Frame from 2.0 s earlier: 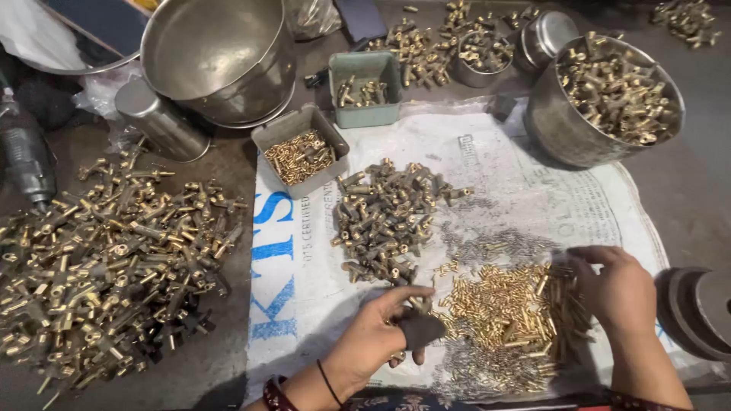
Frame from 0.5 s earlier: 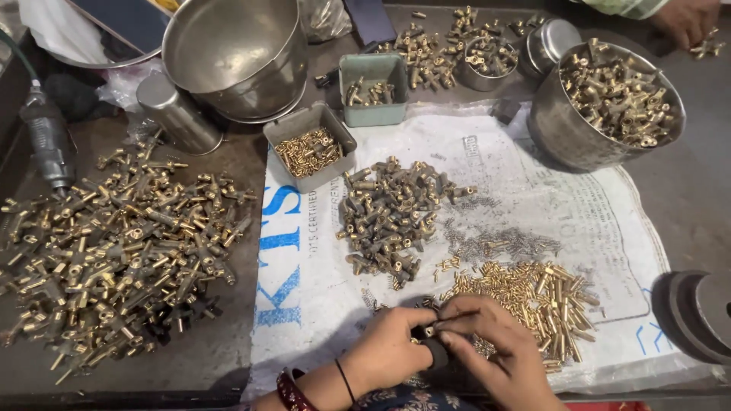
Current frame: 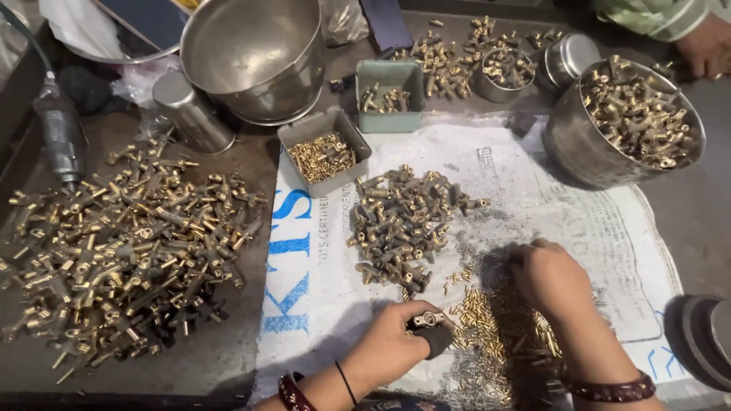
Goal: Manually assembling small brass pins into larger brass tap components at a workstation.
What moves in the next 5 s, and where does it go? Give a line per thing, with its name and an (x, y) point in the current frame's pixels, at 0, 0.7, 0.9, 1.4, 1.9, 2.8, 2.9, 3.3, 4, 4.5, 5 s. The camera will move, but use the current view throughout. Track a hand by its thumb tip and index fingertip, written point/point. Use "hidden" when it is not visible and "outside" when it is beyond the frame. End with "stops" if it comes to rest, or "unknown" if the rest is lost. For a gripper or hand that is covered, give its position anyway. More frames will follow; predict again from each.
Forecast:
first bunch of brass tap bodies: (426, 321) (430, 332) (430, 336) (417, 348) (397, 327) hidden hidden hidden hidden hidden hidden
second bunch of brass tap bodies: hidden hidden hidden hidden hidden hidden hidden (479, 210) (421, 308) (433, 335) (424, 336)
left hand: (447, 334)/(446, 324) (453, 350)/(449, 336) (445, 356)/(445, 336) (434, 320)/(451, 323) (404, 275)/(423, 308) (187, 225)/(171, 214) (146, 227)/(119, 200) (380, 292)/(388, 265) (408, 329)/(427, 307) (439, 358)/(454, 345) (435, 354)/(451, 332)
right hand: (518, 264)/(515, 252) (471, 323)/(463, 309) (468, 331)/(461, 317) (475, 288)/(471, 273) (448, 316)/(443, 302) (460, 297)/(466, 288) (480, 246)/(486, 232) (487, 215)/(489, 203) (438, 302)/(434, 288) (450, 337)/(454, 325) (542, 296)/(557, 295)

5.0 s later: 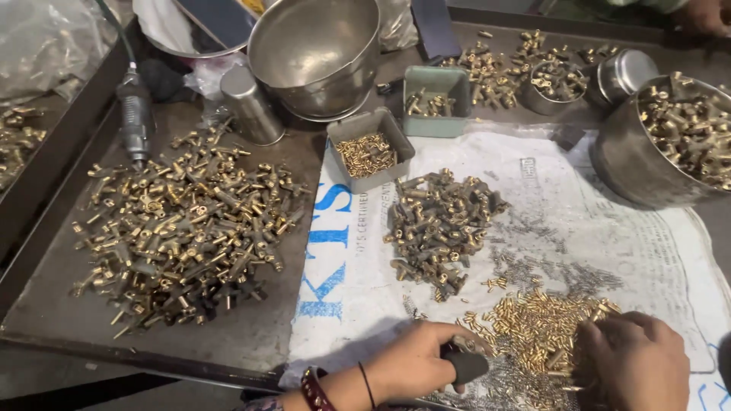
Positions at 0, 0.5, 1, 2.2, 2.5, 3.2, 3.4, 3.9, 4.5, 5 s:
second bunch of brass tap bodies: (459, 346) (458, 343) (461, 340) (446, 333) (435, 319) (441, 334) (456, 327) (448, 319) (459, 334) (454, 327)
left hand: (470, 365)/(487, 345) (455, 361)/(474, 350) (453, 359)/(468, 346) (455, 310)/(461, 336) (440, 289)/(455, 325) (450, 295)/(460, 324) (458, 311)/(468, 327) (457, 341)/(468, 319) (477, 355)/(455, 346) (455, 341)/(469, 323)
right hand: (587, 322)/(604, 322) (605, 321)/(615, 311) (493, 340)/(485, 327) (490, 311)/(488, 300) (477, 317)/(480, 306) (464, 332)/(466, 318) (483, 306)/(486, 299) (489, 316)/(483, 283) (493, 295)/(498, 281) (472, 329)/(468, 314)

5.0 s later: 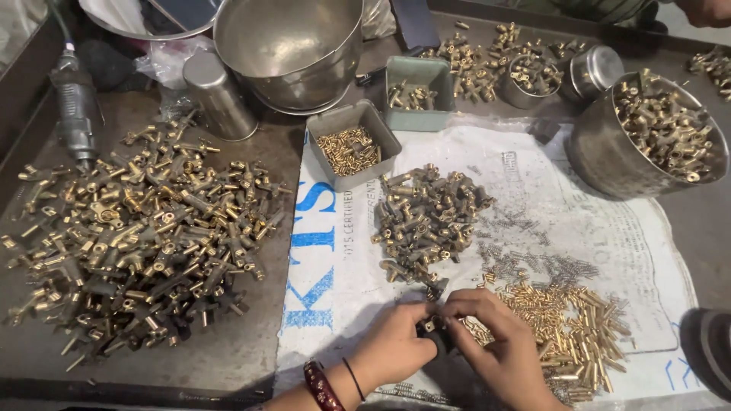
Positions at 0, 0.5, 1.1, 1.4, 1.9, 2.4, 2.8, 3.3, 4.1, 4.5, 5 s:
left hand: (435, 340)/(447, 319) (436, 350)/(443, 345) (432, 343)/(448, 321) (435, 344)/(448, 325) (441, 344)/(447, 332) (432, 351)/(441, 336) (437, 351)/(444, 329) (440, 343)/(443, 336) (452, 347)/(449, 341) stops
right hand: (452, 327)/(448, 312) (455, 329)/(452, 314) (464, 343)/(449, 322) (463, 342)/(453, 323) (461, 334)/(459, 321) (466, 347)/(462, 332) (466, 347)/(464, 328) (450, 344)/(444, 325) (587, 304)/(594, 295) (572, 309)/(583, 300) (556, 311)/(563, 298)

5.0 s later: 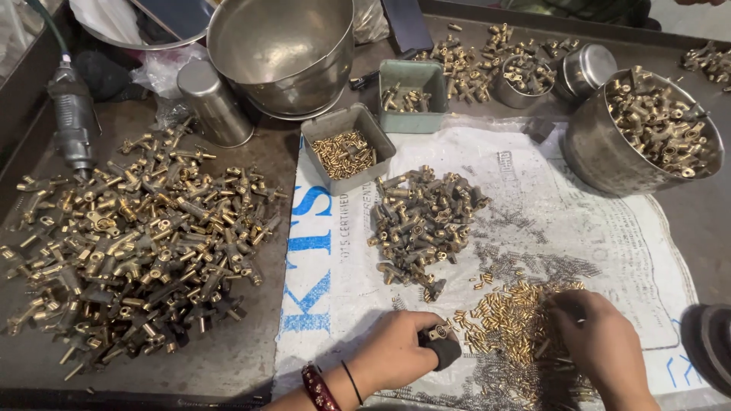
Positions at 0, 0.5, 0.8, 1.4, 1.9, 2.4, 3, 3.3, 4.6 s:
second bunch of brass tap bodies: (439, 332) (433, 316) (426, 309) (427, 310) (429, 316) (434, 329) (435, 328) (438, 333) (418, 342)
small brass pin: hidden hidden hidden (483, 306) (479, 306) (456, 323) (458, 320) (453, 323) hidden
left hand: (453, 347)/(444, 345) (436, 337)/(452, 318) (441, 322)/(448, 316) (444, 323)/(447, 322) (444, 331)/(448, 325) (436, 349)/(446, 337) (436, 347)/(441, 338) (431, 349)/(447, 334) (439, 311)/(444, 337)
right hand: (555, 311)/(562, 298) (475, 334)/(468, 309) (467, 339)/(461, 319) (493, 322)/(487, 288) (485, 323)/(478, 297) (461, 335)/(456, 320) (473, 325)/(466, 313) (467, 323)/(461, 310) (461, 333)/(459, 316)

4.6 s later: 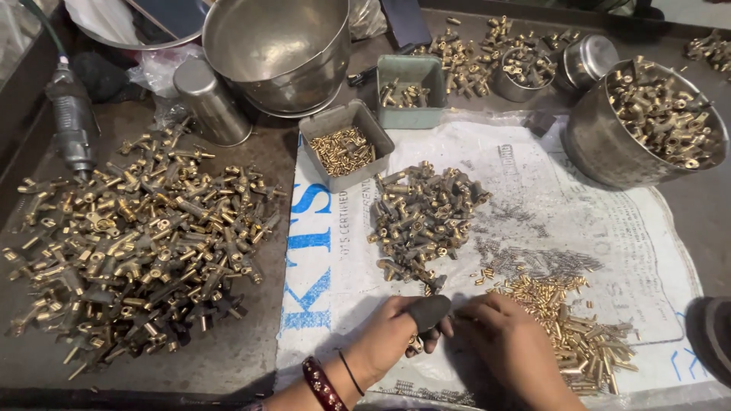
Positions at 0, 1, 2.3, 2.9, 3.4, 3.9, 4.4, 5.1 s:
right hand: (464, 328)/(462, 310) (448, 335)/(451, 321) (442, 339)/(447, 324) (444, 340)/(450, 326) (440, 335)/(447, 320) (440, 338)/(444, 322) (445, 336)/(453, 318) (450, 334)/(454, 318)

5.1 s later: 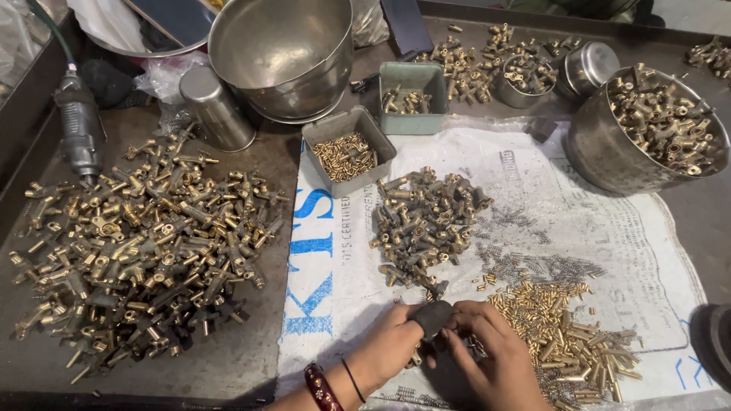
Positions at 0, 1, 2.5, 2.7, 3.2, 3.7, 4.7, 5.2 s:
second bunch of brass tap bodies: (421, 347) (430, 327) (418, 347) (417, 347) (417, 349) (418, 348) stops
left hand: (435, 315)/(449, 334) (448, 335)/(441, 324) (433, 307)/(445, 332) (432, 306)/(446, 331) (434, 309)/(445, 334) (434, 310)/(449, 334) (432, 304)/(445, 332) (427, 296)/(443, 328)
right hand: (451, 340)/(454, 324) (467, 334)/(469, 318) (446, 345)/(447, 331) (447, 346)/(448, 332) (448, 345)/(448, 331) (448, 340)/(450, 326) stops

